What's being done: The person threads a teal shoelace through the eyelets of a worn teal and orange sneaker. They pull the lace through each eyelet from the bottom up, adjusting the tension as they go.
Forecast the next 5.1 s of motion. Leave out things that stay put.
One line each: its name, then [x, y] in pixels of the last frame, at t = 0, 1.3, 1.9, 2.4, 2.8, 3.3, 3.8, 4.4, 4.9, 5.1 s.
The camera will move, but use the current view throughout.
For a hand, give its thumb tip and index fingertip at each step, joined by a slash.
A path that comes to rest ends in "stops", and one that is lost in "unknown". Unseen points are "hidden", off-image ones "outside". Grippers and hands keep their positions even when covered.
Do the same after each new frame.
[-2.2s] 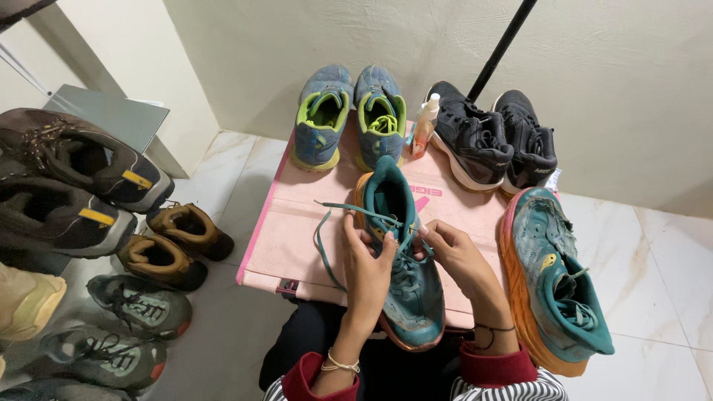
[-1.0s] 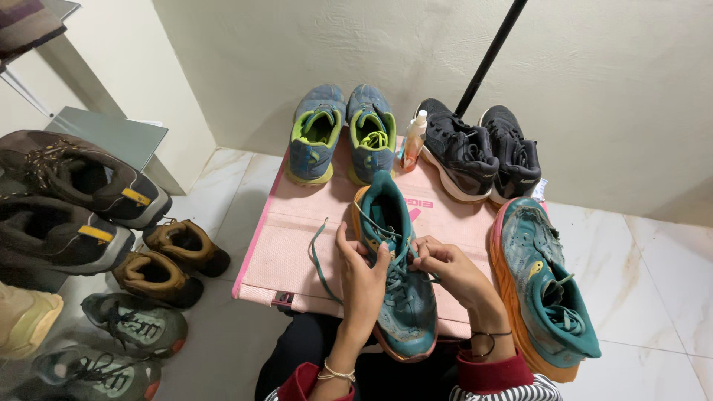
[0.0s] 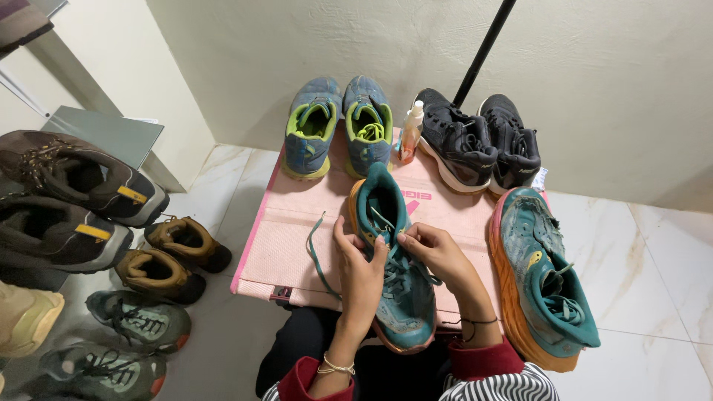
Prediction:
teal shoelace: [397, 252] [397, 259] [385, 253] [404, 238] [391, 241] [386, 244] [381, 243] [377, 246] [379, 240] [380, 241]
left hand: [378, 242]/[342, 218] [376, 242]/[339, 219] [366, 254]/[373, 250] [383, 258]/[390, 236] [344, 236]/[354, 241] [339, 234]/[318, 231] [372, 236]/[352, 244] [363, 237]/[362, 253] [372, 239]/[366, 249] [372, 236]/[361, 244]
right hand: [399, 238]/[401, 245] [420, 257]/[426, 271] [399, 263]/[388, 249] [515, 208]/[500, 218] [478, 220]/[489, 204] [395, 236]/[402, 225] [388, 246]/[394, 241] [385, 246]/[388, 241] [380, 245]/[378, 240] [376, 243]/[382, 244]

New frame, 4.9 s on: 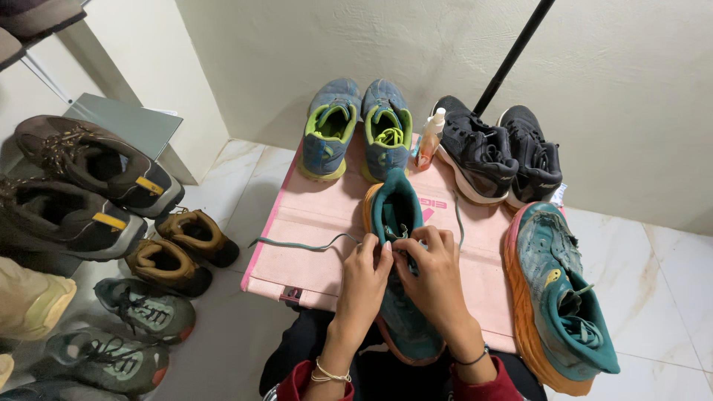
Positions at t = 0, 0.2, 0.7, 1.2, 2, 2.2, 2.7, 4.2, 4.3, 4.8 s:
right hand: [396, 252]/[394, 247] [392, 250]/[398, 251] [401, 251]/[395, 237] [420, 249]/[417, 236] [412, 250]/[409, 247] [432, 244]/[432, 238] [411, 247]/[409, 248] [417, 243]/[423, 250] [407, 251]/[411, 229] [423, 245]/[422, 252]

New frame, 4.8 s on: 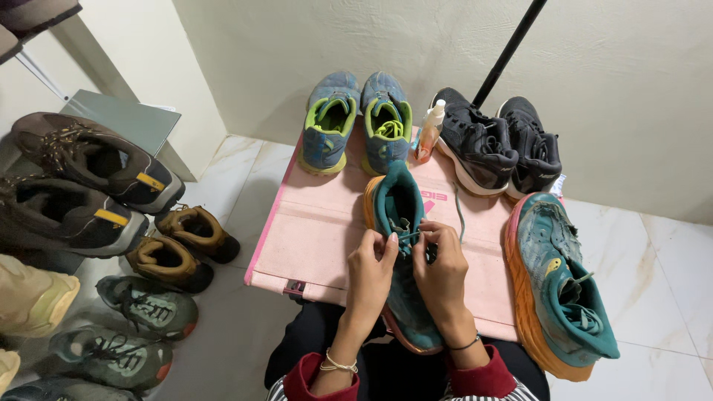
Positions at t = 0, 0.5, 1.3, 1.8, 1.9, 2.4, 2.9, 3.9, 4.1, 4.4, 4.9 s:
left hand: [394, 232]/[387, 250] [393, 234]/[381, 248] [397, 242]/[359, 231] [401, 244]/[363, 231] [402, 243]/[362, 228] [399, 245]/[374, 242] [396, 243]/[380, 241] [388, 235]/[391, 253] [389, 239]/[389, 248] [400, 231]/[388, 248] [396, 235]/[387, 242]
right hand: [425, 235]/[424, 242] [404, 239]/[406, 241] [406, 244]/[398, 231] [415, 238]/[416, 241] [420, 237]/[420, 239] [437, 232]/[437, 236] [407, 239]/[401, 224] [407, 244]/[398, 234] [405, 243]/[398, 233] [410, 245]/[398, 237] [409, 239]/[407, 228]

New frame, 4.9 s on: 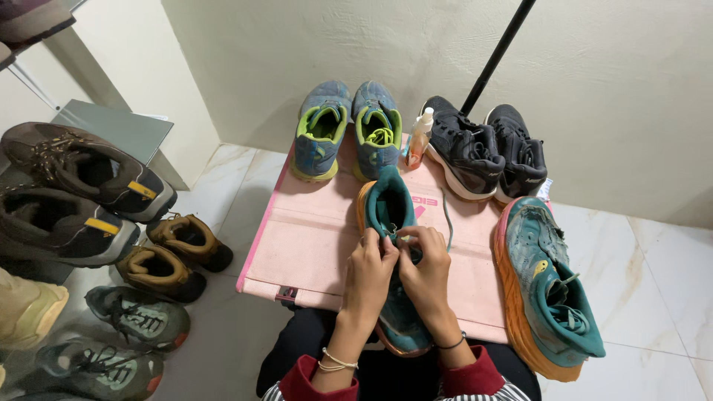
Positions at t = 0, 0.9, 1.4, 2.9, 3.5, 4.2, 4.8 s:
teal shoelace: [396, 241] [402, 243] [412, 249] [413, 253] [407, 253] [403, 254] [396, 252]
left hand: [389, 240]/[380, 246] [397, 237]/[393, 251] [413, 241]/[407, 239] [413, 245]/[402, 257] [384, 238]/[393, 248] [398, 244]/[396, 248] [384, 232]/[380, 244]
right hand: [402, 243]/[398, 232] [403, 237]/[418, 245] [428, 236]/[419, 246] [423, 237]/[420, 247] [429, 235]/[424, 245] [417, 239]/[412, 253] [414, 241]/[409, 254]

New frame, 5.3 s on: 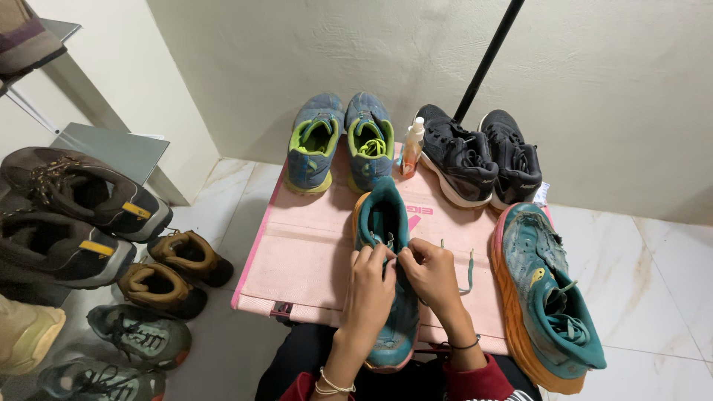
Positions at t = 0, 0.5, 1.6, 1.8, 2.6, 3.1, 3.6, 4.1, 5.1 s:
left hand: [393, 261]/[393, 263] [380, 261]/[391, 259] [386, 247]/[387, 260] [369, 245]/[372, 256] [383, 256]/[385, 257] [400, 256]/[391, 242] [367, 245]/[372, 256] [393, 257]/[385, 244] [381, 252]/[378, 257]
right hand: [407, 253]/[422, 266] [406, 250]/[408, 259] [408, 248]/[405, 257] [409, 248]/[406, 258] [408, 249]/[410, 262] [406, 249]/[405, 257] [411, 249]/[409, 256] [405, 250]/[408, 262] [403, 248]/[408, 263]

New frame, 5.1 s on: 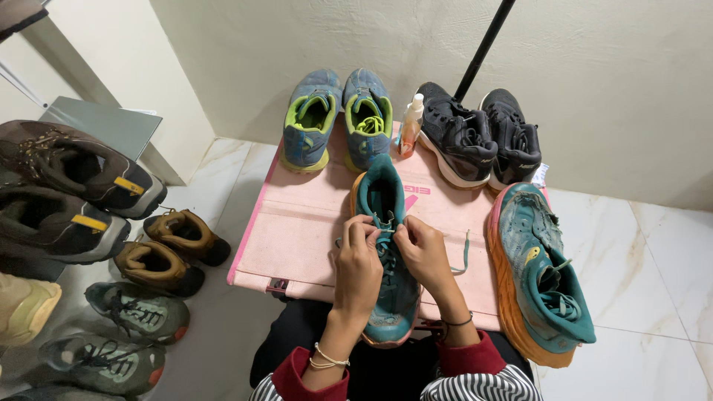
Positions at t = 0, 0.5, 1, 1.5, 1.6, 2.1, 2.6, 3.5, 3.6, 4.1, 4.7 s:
left hand: [376, 230]/[374, 235] [338, 225]/[337, 230] [371, 240]/[380, 231] [367, 236]/[374, 231] [374, 245]/[379, 232] [333, 224]/[344, 232] [341, 225]/[340, 220] [384, 234]/[376, 227] [382, 229]/[379, 230] [368, 227]/[366, 232] [381, 247]/[381, 239]
right hand: [399, 228]/[404, 243] [403, 228]/[407, 242] [387, 254]/[390, 244] [507, 212]/[501, 216] [528, 211]/[522, 217] [432, 224]/[432, 225] [393, 247]/[399, 242] [392, 249]/[394, 233] [393, 249]/[395, 233] [396, 241]/[400, 241] [393, 244]/[391, 236]

